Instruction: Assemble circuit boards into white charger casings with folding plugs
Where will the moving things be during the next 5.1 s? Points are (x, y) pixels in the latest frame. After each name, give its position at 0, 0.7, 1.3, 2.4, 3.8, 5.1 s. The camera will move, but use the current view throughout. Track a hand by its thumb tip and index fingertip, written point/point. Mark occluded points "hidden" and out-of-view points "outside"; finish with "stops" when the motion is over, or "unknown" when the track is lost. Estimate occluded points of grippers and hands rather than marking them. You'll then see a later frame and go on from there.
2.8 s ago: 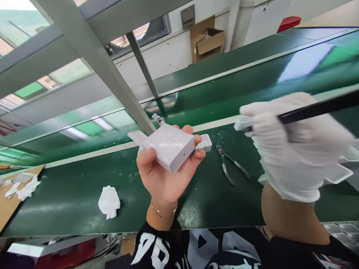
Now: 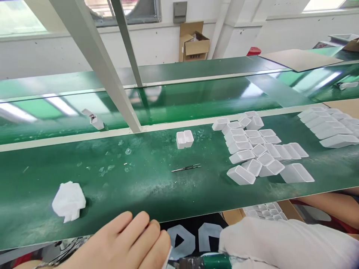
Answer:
white charger with plug: (168, 258) (150, 187) (170, 206) (129, 199) (97, 171) (130, 176)
green-handled cutting pliers: (205, 262) (202, 162) (208, 168) (208, 168) (208, 168) (157, 189)
left hand: (150, 237)/(160, 237) (154, 193)/(151, 182) (165, 200)/(162, 213) (124, 199)/(131, 187) (102, 170)/(95, 163) (123, 169)/(129, 171)
right hand: outside (203, 175)/(208, 173) (167, 213)/(169, 187) (161, 245)/(153, 220) (204, 194)/(195, 191) (157, 195)/(166, 204)

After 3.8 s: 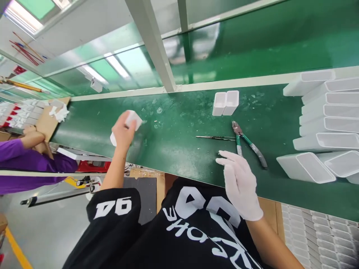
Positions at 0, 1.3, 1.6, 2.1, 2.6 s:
white charger with plug: (133, 120) (154, 128) stops
green-handled cutting pliers: (244, 142) (174, 145) (175, 142) stops
left hand: (136, 120)/(131, 113) (149, 120)/(154, 124) (149, 120)/(153, 123) (150, 120)/(153, 124) (155, 121)/(153, 120)
right hand: (226, 166)/(216, 161) (173, 150)/(181, 160) (176, 148)/(184, 158) (176, 147)/(186, 159) (179, 148)/(183, 157)

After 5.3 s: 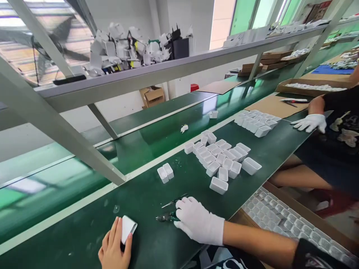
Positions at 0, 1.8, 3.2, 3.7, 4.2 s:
green-handled cutting pliers: (171, 217) (166, 207) stops
white charger casing: (128, 228) (133, 184) (142, 164) (143, 165) (144, 166)
circuit board with white plug: (184, 129) (160, 130) hidden (143, 157) (145, 156)
left hand: (123, 236)/(120, 215) (138, 193)/(131, 173) (137, 172)/(136, 152) (140, 172)/(139, 153) (143, 172)/(137, 155)
right hand: (174, 227)/(181, 221) (156, 123)/(159, 123) unknown

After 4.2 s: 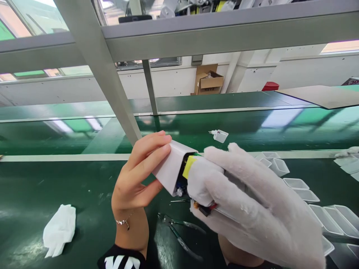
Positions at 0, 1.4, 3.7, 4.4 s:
circuit board with white plug: (195, 178) (190, 177) (199, 186) (200, 176)
left hand: (168, 172)/(171, 149) (164, 172)/(161, 149) (169, 176)/(165, 154) (171, 174)/(170, 149)
right hand: (195, 186)/(186, 170) (202, 183)/(184, 169) (200, 194)/(200, 178) (201, 189)/(189, 172)

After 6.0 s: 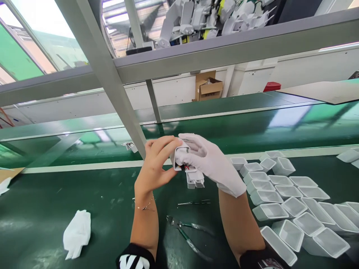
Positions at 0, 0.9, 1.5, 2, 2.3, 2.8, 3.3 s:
white charger casing: (179, 155) (137, 180) (145, 175) (164, 168) (167, 173) (167, 172) (170, 177)
circuit board with white plug: (185, 161) (129, 178) (145, 178) (164, 175) (166, 176) (168, 178) (173, 183)
left hand: (177, 162)/(183, 143) (141, 184)/(137, 180) (150, 183)/(143, 173) (171, 178)/(165, 153) (163, 179)/(170, 159) (161, 178)/(173, 161) (161, 183)/(181, 167)
right hand: (180, 153)/(178, 138) (176, 195)/(175, 199) (174, 199)/(174, 204) (188, 157)/(166, 139) (184, 157)/(159, 149) (174, 176)/(180, 189) (182, 169)/(185, 181)

